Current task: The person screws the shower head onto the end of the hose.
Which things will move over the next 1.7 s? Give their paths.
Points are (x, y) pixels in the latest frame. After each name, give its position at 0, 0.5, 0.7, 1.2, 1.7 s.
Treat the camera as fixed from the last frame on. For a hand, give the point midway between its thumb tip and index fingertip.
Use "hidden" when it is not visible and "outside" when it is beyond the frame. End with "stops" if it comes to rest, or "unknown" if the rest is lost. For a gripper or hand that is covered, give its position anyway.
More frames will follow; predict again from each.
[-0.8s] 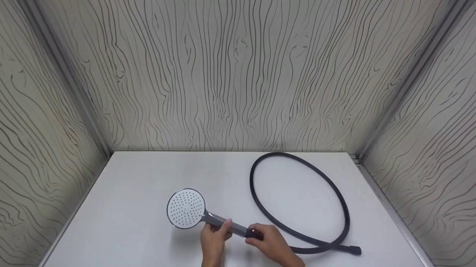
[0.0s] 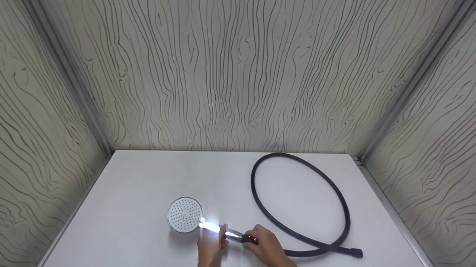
left hand: (228, 232) (227, 237) (227, 238) (227, 241) unknown

